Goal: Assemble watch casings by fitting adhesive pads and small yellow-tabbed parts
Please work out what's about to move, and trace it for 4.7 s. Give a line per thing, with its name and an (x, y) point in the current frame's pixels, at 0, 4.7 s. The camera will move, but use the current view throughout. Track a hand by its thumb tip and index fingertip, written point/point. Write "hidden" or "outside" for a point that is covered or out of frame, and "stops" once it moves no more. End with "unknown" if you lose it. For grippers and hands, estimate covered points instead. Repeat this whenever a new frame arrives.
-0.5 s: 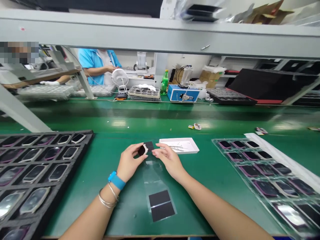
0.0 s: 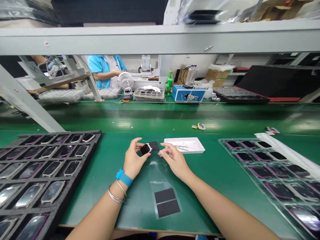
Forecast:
right hand: (161, 151)/(160, 145) (170, 119)/(167, 114)

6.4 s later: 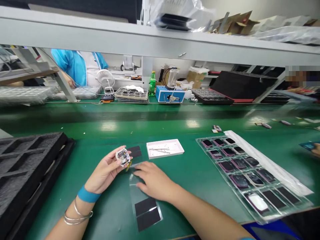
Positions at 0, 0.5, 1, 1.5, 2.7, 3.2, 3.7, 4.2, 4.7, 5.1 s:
white watch casing with yellow-edged battery: (123, 157) (130, 165) (133, 166) (130, 165) (125, 163) (125, 162) (137, 173) (126, 164) (128, 168) (127, 169)
clear film with black adhesive pads: (142, 191) (137, 182) (137, 182) (137, 182) (137, 182) (137, 182) (137, 182) (131, 180) (128, 177) (128, 178)
left hand: (123, 158)/(125, 147) (131, 170)/(130, 151) (135, 173)/(131, 154) (131, 168)/(130, 153) (125, 166)/(125, 151) (125, 164)/(126, 150) (139, 175)/(142, 163) (131, 162)/(131, 158) (132, 164)/(133, 161) (132, 165)/(134, 160)
right hand: (137, 180)/(132, 173) (137, 168)/(135, 167) (136, 171)/(136, 171) (148, 157)/(146, 158) (134, 178)/(125, 164) (140, 165)/(138, 159) (142, 165)/(137, 160) (137, 179)/(133, 172) (140, 175)/(136, 174) (137, 175)/(136, 176)

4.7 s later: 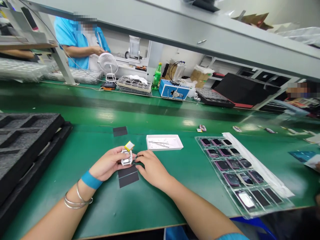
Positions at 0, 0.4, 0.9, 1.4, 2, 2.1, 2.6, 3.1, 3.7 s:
white watch casing with yellow-edged battery: (126, 157) (126, 159) (126, 159) (129, 160) (128, 161) (128, 161) (129, 161) (129, 161) (133, 161)
left hand: (132, 154)/(132, 152) (132, 155)/(133, 151) (132, 156)/(132, 151) (136, 156)/(136, 151) (137, 157)/(138, 155) (138, 158)/(139, 154) (138, 159)/(140, 154) (138, 159)/(139, 153) (140, 162)/(141, 155)
right hand: (138, 166)/(134, 164) (135, 166)/(134, 166) (137, 166)/(137, 167) (139, 160)/(142, 162) (135, 165)/(138, 162) (135, 165)/(137, 163) (135, 165)/(137, 164) (135, 164)/(136, 157) (139, 154)/(138, 155)

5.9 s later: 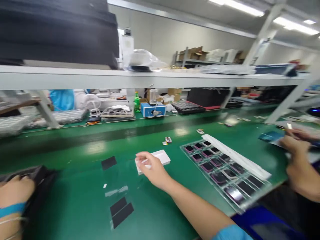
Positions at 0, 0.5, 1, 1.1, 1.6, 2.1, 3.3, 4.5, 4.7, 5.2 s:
purple watch casing with yellow-edged battery: (169, 139) (165, 138) (120, 183) (117, 182) (118, 185) (118, 183) (119, 182) (120, 187) (109, 189) (110, 195)
clear film with black adhesive pads: (117, 192) (117, 192) (117, 192) (117, 192) (117, 192) (117, 192) (117, 192) (117, 192) (116, 199) (117, 203)
right hand: (139, 161)/(137, 154) (162, 137)/(164, 136) (123, 189)/(124, 180) (124, 187)/(124, 182) (126, 187)/(125, 188) (131, 181)/(130, 183) (128, 182)/(127, 183) (130, 180)/(125, 173) (127, 196)/(124, 196) (124, 198)/(124, 200)

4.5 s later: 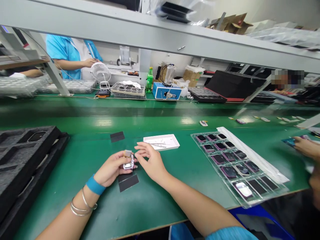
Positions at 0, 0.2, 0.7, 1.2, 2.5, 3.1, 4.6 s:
purple watch casing with yellow-edged battery: (128, 161) (119, 161) (121, 165) (121, 165) (127, 166) (129, 165) (128, 158)
left hand: (132, 159)/(133, 155) (124, 157)/(126, 153) (125, 161)/(127, 158) (127, 161)/(128, 158) (133, 162)/(132, 160) (136, 166)/(135, 160) (130, 156)/(133, 151)
right hand: (137, 157)/(133, 149) (132, 169)/(130, 169) (130, 171)/(130, 172) (133, 166)/(133, 167) (131, 166)/(131, 155) (133, 158)/(133, 159) (131, 161)/(130, 156)

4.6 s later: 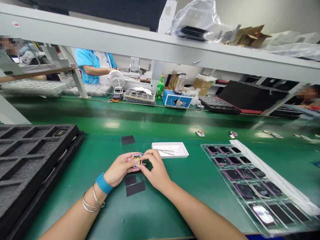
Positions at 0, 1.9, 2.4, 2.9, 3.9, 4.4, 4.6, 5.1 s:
purple watch casing with yellow-edged battery: (137, 161) (45, 148) (45, 148) (45, 148) (45, 148) (45, 148) (45, 148) hidden
white watch casing with yellow-edged battery: (200, 133) hidden hidden (140, 154) (145, 154) (145, 155) (148, 156) (148, 150)
left hand: (140, 159)/(142, 155) (105, 142)/(105, 136) (114, 145)/(117, 139) (143, 151)/(147, 150) (142, 160)/(142, 147) (141, 157)/(142, 147) (143, 160)/(143, 148) (147, 162)/(145, 152)
right hand: (140, 164)/(139, 159) (185, 129)/(186, 123) unknown

